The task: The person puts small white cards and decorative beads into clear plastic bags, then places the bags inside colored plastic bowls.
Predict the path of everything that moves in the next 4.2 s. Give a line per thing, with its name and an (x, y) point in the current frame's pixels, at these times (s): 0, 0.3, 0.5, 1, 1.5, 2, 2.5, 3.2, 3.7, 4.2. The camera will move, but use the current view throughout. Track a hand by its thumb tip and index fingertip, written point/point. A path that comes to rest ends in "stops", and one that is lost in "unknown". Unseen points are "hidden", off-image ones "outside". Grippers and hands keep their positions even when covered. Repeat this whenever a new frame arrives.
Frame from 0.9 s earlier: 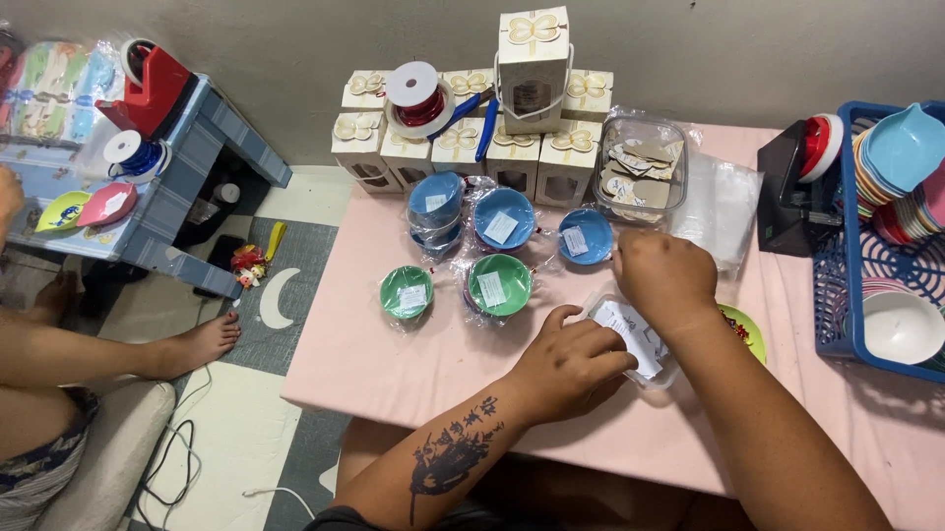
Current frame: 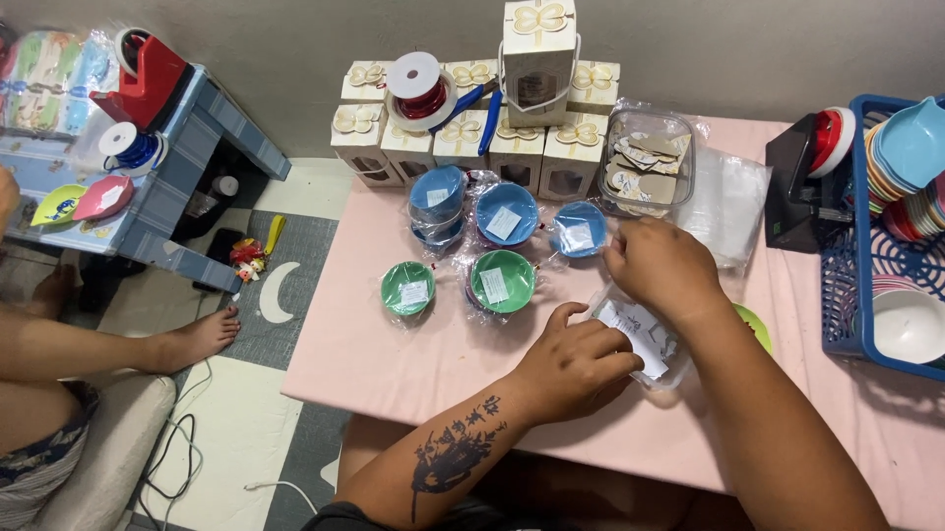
clear plastic bag: (727, 204) (727, 204) (727, 204) (727, 204) (727, 204) (729, 209) (728, 230) (676, 280) (660, 326) (656, 316)
left hand: (626, 368)/(627, 366) (626, 365)/(630, 359) (632, 357)/(631, 351) (702, 324)/(701, 280) (693, 280)/(691, 227) (685, 252)/(686, 257) (691, 264)/(684, 268) (638, 271)/(626, 246) (628, 260)/(630, 280) (644, 278)/(639, 280)
right hand: (613, 252)/(622, 255) (658, 218)/(662, 204) (747, 233)/(743, 222) (736, 262)/(739, 257) (735, 246)/(740, 250) (738, 255)/(746, 262) (707, 299)/(714, 237) (693, 275)/(689, 284) (703, 283)/(714, 239) (683, 281)/(692, 274)

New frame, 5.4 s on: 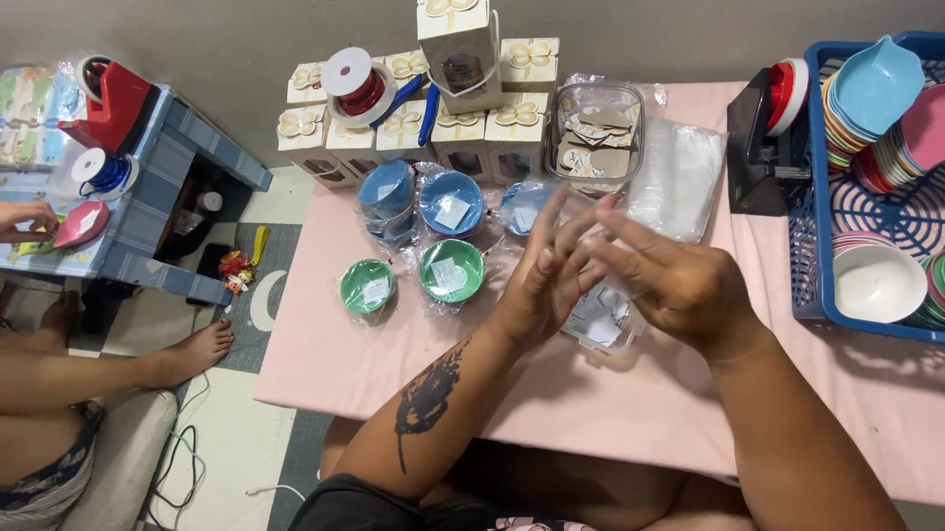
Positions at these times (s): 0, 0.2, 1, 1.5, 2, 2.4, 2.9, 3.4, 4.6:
clear plastic bag: (579, 258) (561, 251) (561, 256) (574, 256) (576, 257) (562, 257) (549, 242) (560, 246) (606, 241)
small white bowl: (880, 283) (880, 283) (880, 283) (866, 279) (878, 272) (860, 217) (656, 281) (624, 268) (648, 227)
left hand: (547, 256)/(566, 187) (548, 241)/(554, 178) (574, 244)/(570, 197) (575, 253)/(578, 203) (578, 254)/(584, 206) (572, 244)/(571, 195) (563, 245)/(546, 177) (590, 262)/(560, 180) (552, 247)/(580, 202)
right hand: (613, 264)/(594, 241) (578, 304)/(550, 258) (894, 241)/(900, 212) (875, 254)/(876, 241) (904, 248)/(895, 226) (914, 196)/(919, 204) (685, 268)/(688, 271) (647, 251)/(645, 255) (709, 209)/(698, 211)

